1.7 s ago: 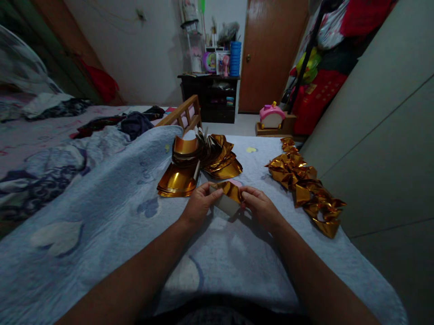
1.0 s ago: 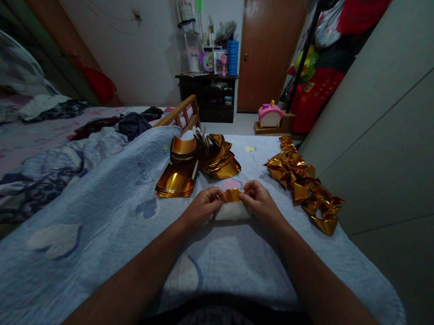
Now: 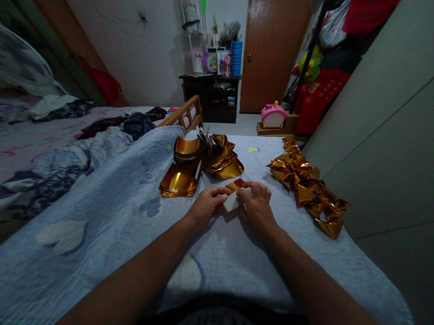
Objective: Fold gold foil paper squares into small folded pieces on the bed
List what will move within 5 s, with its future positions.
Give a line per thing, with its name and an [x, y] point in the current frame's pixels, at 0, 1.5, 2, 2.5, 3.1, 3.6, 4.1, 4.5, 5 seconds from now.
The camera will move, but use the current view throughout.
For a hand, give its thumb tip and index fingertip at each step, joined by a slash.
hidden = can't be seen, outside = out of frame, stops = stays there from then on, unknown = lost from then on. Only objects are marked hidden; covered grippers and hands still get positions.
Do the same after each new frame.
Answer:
left hand: [231, 197]/[232, 194] [227, 209]/[231, 209] [224, 207]/[232, 209] [227, 211]/[231, 208] stops
right hand: [243, 203]/[235, 194] [228, 208]/[228, 210] [235, 209]/[234, 210] [234, 208]/[233, 209] [235, 208]/[234, 209] [234, 208]/[232, 207] [231, 208]/[230, 203] [239, 211]/[236, 205] [248, 200]/[244, 195]

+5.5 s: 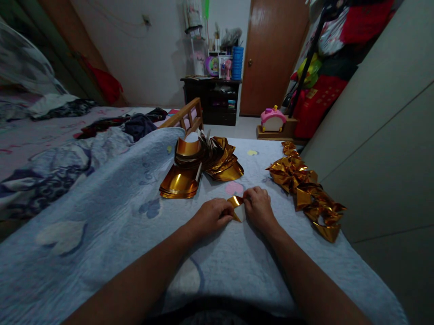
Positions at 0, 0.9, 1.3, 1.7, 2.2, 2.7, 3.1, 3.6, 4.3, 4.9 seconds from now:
gold foil paper sheet with white backing: [236, 207] [238, 209] [240, 208] [238, 210] [234, 220] [238, 195] [234, 193] [229, 197] [229, 208] [228, 209]
left hand: [229, 218]/[232, 219] [235, 217]/[231, 215] [235, 218]/[232, 215] [239, 216]/[236, 212] [236, 206]/[232, 200] [213, 181]/[215, 179] [229, 196]/[223, 190] [228, 199]/[226, 191] [227, 209]/[233, 201] [226, 203]/[234, 203]
right hand: [247, 199]/[243, 199] [246, 201]/[245, 199] [243, 192]/[243, 197] [241, 199]/[244, 198] [235, 208]/[236, 205] [247, 195]/[253, 192] [244, 197]/[244, 194] [245, 206]/[241, 203] [240, 214]/[234, 215] [237, 215]/[234, 216]

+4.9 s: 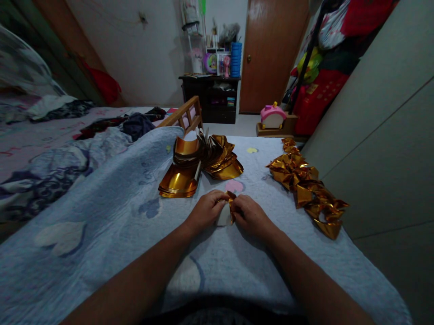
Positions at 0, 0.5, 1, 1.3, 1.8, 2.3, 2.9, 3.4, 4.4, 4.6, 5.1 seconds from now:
left hand: [226, 202]/[233, 201] [226, 205]/[234, 198] [225, 205]/[231, 194] [224, 206]/[231, 195] [223, 208]/[227, 205] [228, 220]/[230, 213] [226, 212]/[226, 214] [224, 210]/[224, 213] [226, 206]/[228, 210] [227, 207]/[228, 209] [227, 221]/[225, 220]
right hand: [237, 213]/[234, 214] [239, 213]/[235, 215] [228, 226]/[233, 216] [233, 221]/[231, 218] [232, 221]/[227, 215] [234, 216]/[231, 217] [230, 216]/[227, 215] [232, 214]/[230, 215] [228, 212]/[230, 217] [229, 210]/[230, 216] [230, 219]/[228, 217]

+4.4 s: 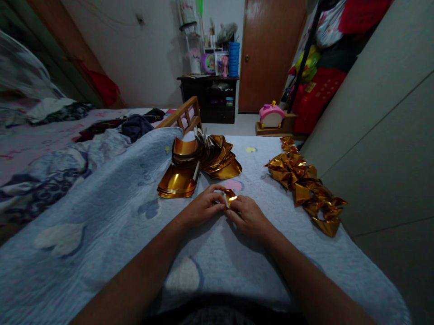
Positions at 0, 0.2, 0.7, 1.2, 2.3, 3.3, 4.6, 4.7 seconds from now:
left hand: [225, 206]/[226, 209] [226, 206]/[226, 208] [226, 221]/[224, 219] [226, 213]/[224, 216] [226, 210]/[226, 213] stops

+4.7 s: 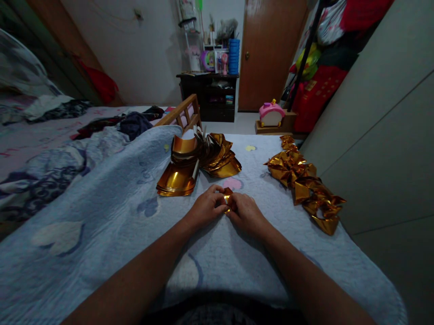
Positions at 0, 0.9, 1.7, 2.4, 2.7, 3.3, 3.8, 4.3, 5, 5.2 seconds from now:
left hand: [227, 207]/[225, 210] [226, 207]/[226, 206] [221, 205]/[227, 206] [221, 206]/[227, 207] [221, 206]/[227, 207] [220, 205]/[227, 207] [217, 208]/[226, 206] [221, 192]/[224, 189] [224, 190]/[226, 188] [225, 192]/[226, 189]
right hand: [228, 210]/[229, 207] [229, 211]/[228, 205] [228, 210]/[227, 208] [226, 219]/[218, 213] [227, 220]/[221, 217] [232, 220]/[229, 224] [233, 218]/[232, 213] [242, 211]/[236, 212] [238, 203]/[238, 200] [241, 202]/[239, 198]

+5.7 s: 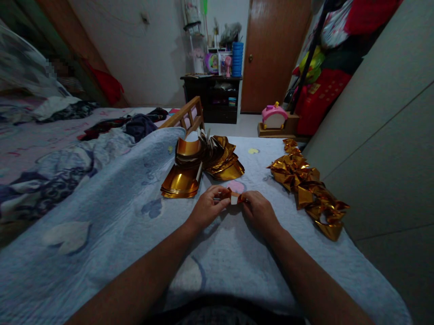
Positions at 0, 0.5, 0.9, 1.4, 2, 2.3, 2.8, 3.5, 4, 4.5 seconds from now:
left hand: [230, 200]/[231, 194] [229, 205]/[232, 207] [228, 206]/[233, 206] [229, 205]/[232, 204] [231, 208]/[232, 207] [230, 204]/[228, 205] [230, 203]/[225, 202] [232, 204]/[233, 203] [234, 204]/[227, 210] [235, 204]/[234, 210]

